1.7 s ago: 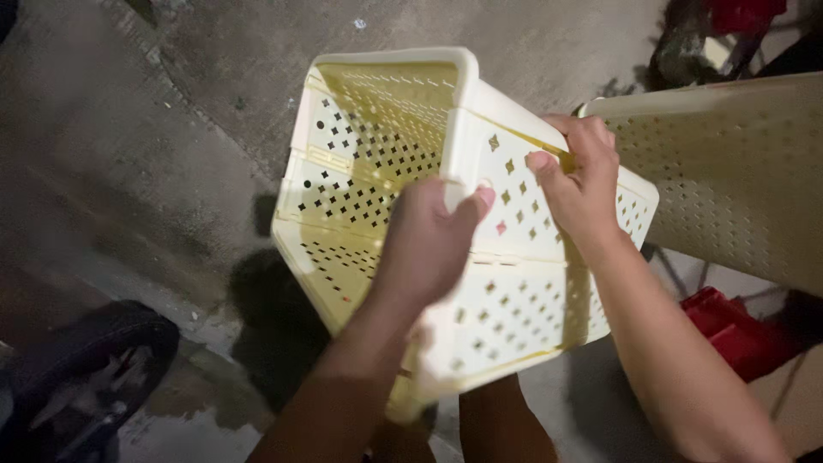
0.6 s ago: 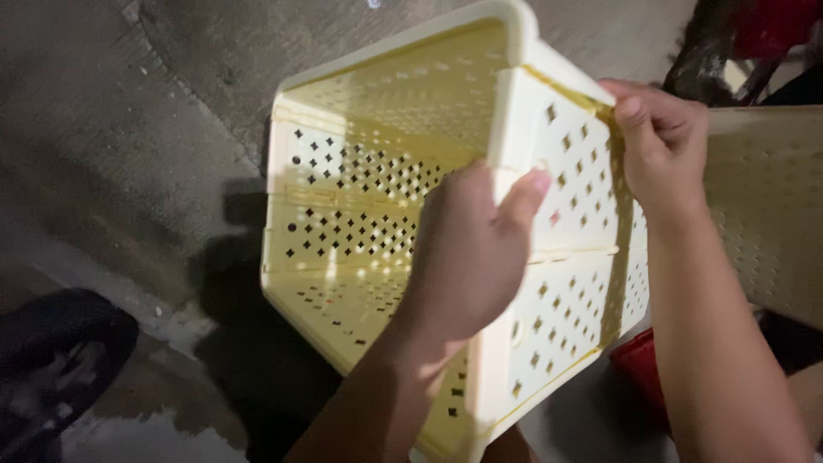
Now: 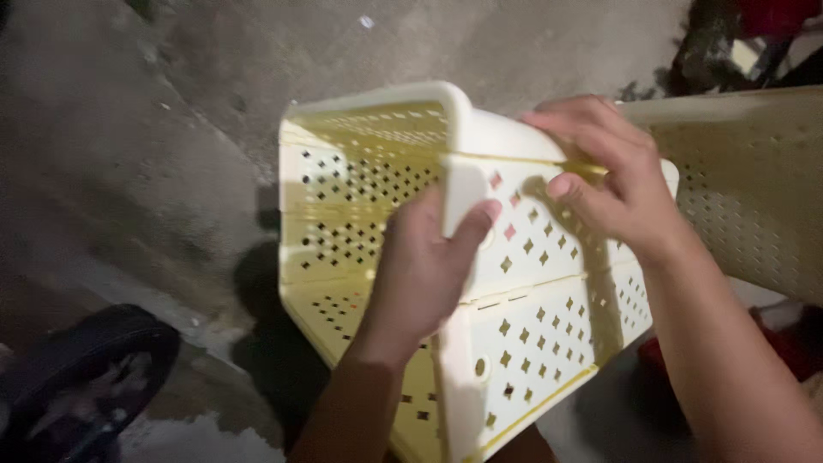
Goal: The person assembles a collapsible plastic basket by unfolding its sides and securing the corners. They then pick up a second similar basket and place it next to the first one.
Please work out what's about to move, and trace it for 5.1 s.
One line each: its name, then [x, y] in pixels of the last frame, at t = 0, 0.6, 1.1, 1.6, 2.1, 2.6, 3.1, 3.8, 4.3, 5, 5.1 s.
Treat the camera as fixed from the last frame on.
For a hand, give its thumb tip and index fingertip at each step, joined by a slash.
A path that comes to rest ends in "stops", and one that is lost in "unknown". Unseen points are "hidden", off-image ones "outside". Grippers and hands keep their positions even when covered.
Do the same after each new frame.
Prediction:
pale yellow collapsible plastic basket: [463, 264] [448, 251] [437, 230] [449, 215] [450, 212] [461, 215] [485, 215] [462, 233] [469, 188] [467, 140] [462, 138]
left hand: [491, 208]/[491, 212] [499, 241]/[504, 225] [508, 217]/[512, 200] [507, 184]/[514, 184] [509, 204]/[511, 206] [528, 172]/[525, 177] [597, 206]/[570, 167] [447, 269]/[379, 195] [502, 178]/[484, 107] outside outside
right hand: [544, 175]/[524, 131] [487, 90]/[511, 133] outside/[499, 88] [513, 28]/[508, 96] outside/[516, 62] [530, 4]/[523, 58] outside/[730, 49] [576, 209]/[664, 143] [540, 274]/[561, 232] [592, 148]/[588, 127] [603, 153]/[591, 137]

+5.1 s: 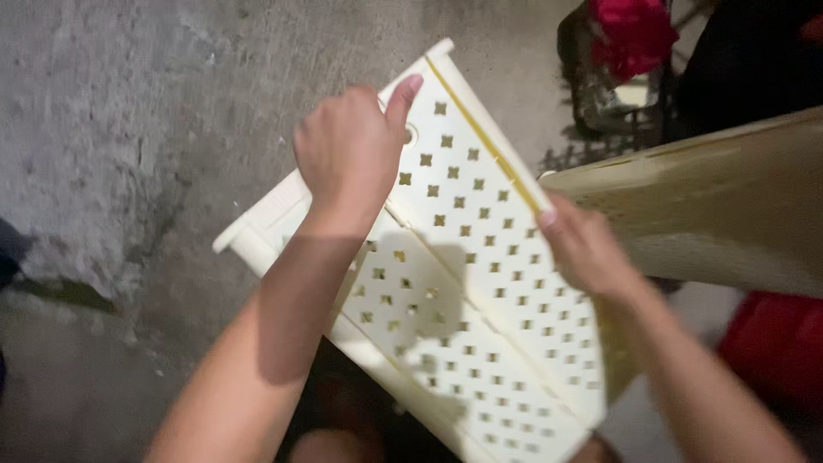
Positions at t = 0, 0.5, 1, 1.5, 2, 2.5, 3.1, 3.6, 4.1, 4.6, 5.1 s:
pale yellow collapsible plastic basket: [431, 264] [461, 274] [448, 280] [453, 279] [447, 275] [440, 267] [423, 255] [420, 281] [415, 283] stops
left hand: [416, 81]/[374, 123] [395, 91]/[365, 132] [408, 80]/[382, 129] [403, 82]/[372, 113] [401, 74]/[378, 110] [393, 59]/[373, 79] [371, 49]/[352, 76] [381, 98]/[383, 132] [381, 89]/[373, 135] [374, 95]/[365, 133] [372, 70]/[382, 106]
right hand: [544, 211]/[532, 196] [551, 195]/[537, 196] [514, 148]/[508, 148] [532, 163]/[509, 154] [523, 150]/[500, 169] [519, 142]/[508, 162] [493, 141]/[486, 169] [452, 81]/[480, 94] [418, 8]/[433, 76] [386, 33]/[433, 89] outside/[421, 55]

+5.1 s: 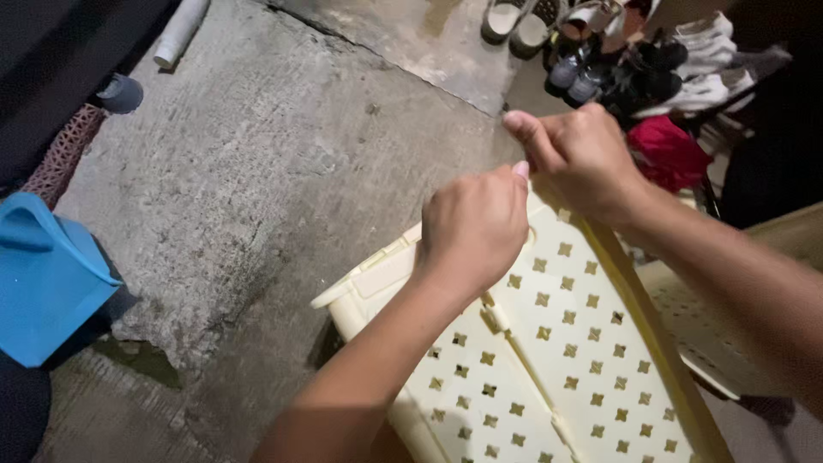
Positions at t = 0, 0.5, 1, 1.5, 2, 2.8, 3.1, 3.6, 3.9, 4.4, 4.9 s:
pale yellow collapsible plastic basket: [521, 341] [586, 250] [592, 251] [592, 258] [581, 261] [565, 145] [574, 134] [558, 143] [552, 137] [536, 216] [491, 272]
left hand: [526, 170]/[514, 198] [635, 154]/[554, 167] [641, 103]/[568, 149] [680, 147]/[616, 150] [624, 140]/[554, 154] [551, 345]/[493, 333] [521, 332]/[494, 309] [553, 340]/[530, 314] [558, 332]/[530, 315] [445, 191]/[451, 105] [356, 234]/[334, 242]
right hand: [511, 118]/[539, 171] outside/[777, 58] [682, 118]/[691, 67] [680, 218]/[704, 109] [623, 229]/[651, 82] [611, 311]/[628, 298] [623, 316]/[626, 299] [607, 326]/[634, 273] [585, 328]/[602, 292] [701, 354]/[691, 346] [487, 253]/[481, 263]

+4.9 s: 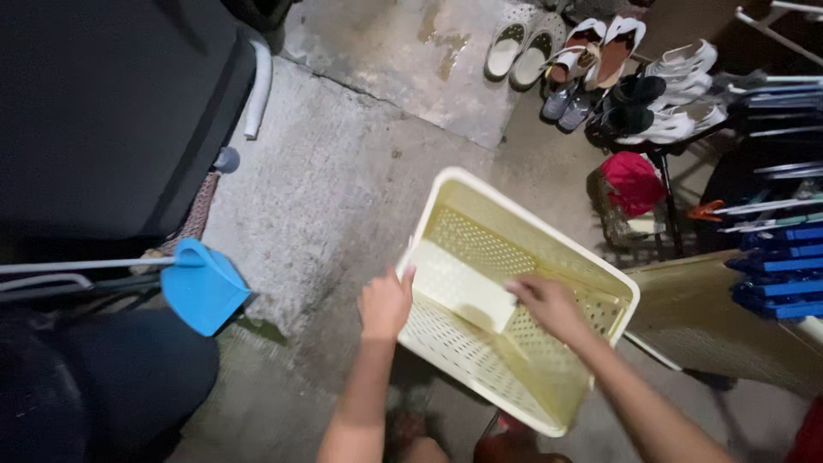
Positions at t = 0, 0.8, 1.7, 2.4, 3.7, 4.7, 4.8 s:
pale yellow collapsible plastic basket: [512, 302] [484, 249] [495, 277] [445, 71] [342, 60] stops
pale yellow collapsible plastic basket: [720, 322] [720, 322] [720, 322] [720, 322] [720, 322] [620, 407] [530, 357]
left hand: [408, 274]/[393, 280] [409, 227]/[396, 195] [399, 224]/[402, 217] [319, 149]/[318, 140] [557, 379]/[564, 373] [410, 352]/[402, 345] [355, 323]/[344, 318]
right hand: [507, 288]/[507, 291] [399, 242]/[410, 258] [444, 363]/[448, 366] [486, 166]/[490, 151] outside [547, 451]/[545, 432] [525, 421]/[530, 391]

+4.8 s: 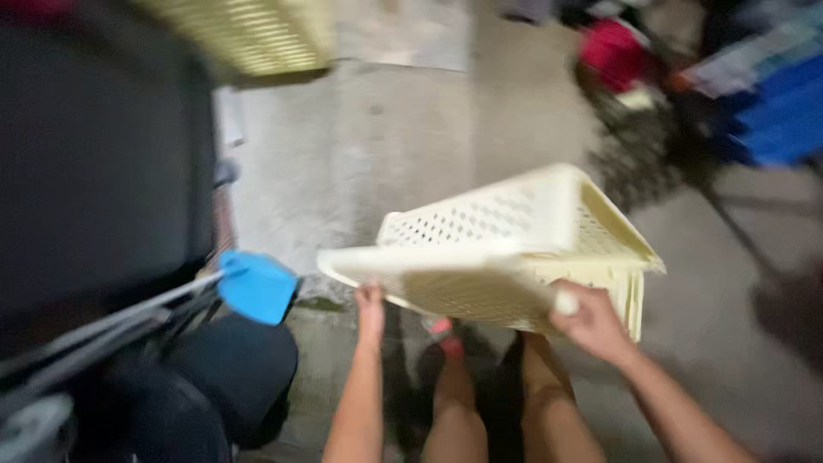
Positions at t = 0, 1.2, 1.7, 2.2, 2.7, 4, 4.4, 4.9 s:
pale yellow collapsible plastic basket: [502, 257] [370, 208] [382, 179] [396, 158] [396, 166] [419, 176] [423, 184] [411, 209]
left hand: [375, 284]/[366, 283] [390, 295]/[388, 296] [386, 272]/[386, 269] [423, 203]/[412, 180] [472, 132]/[466, 141] [455, 121]/[447, 87] [453, 123]/[449, 103] [399, 128]/[385, 112]
right hand: [543, 315]/[541, 287] [471, 227]/[502, 182] [499, 144]/[508, 110] [461, 178]/[473, 166] [483, 183]/[492, 190] [471, 176]/[485, 164] [472, 165]/[479, 148] [464, 156]/[467, 139]

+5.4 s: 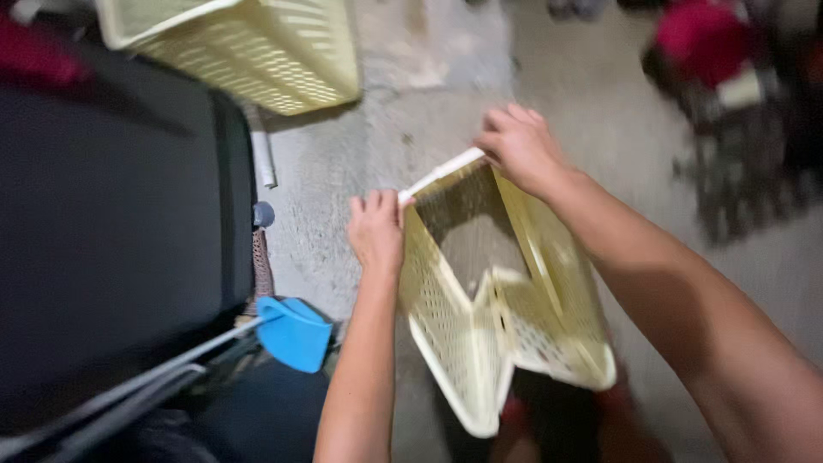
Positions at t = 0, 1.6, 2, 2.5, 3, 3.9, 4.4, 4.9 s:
pale yellow collapsible plastic basket: [495, 289] [477, 243] [465, 200] [470, 167] [462, 171] [443, 173] [458, 191] [505, 184]
left hand: [406, 199]/[394, 199] [465, 320]/[457, 291] [453, 288]/[457, 276] [547, 257]/[532, 249] [556, 267]/[549, 252] [553, 279]/[539, 262] [603, 272]/[598, 257] [437, 215]/[392, 183]
right hand: [483, 158]/[477, 147] [544, 336]/[516, 299] [555, 249]/[520, 237] [586, 237]/[596, 224] [591, 232]/[605, 220] [586, 243]/[592, 229] [598, 279]/[566, 220] [517, 165]/[535, 149]

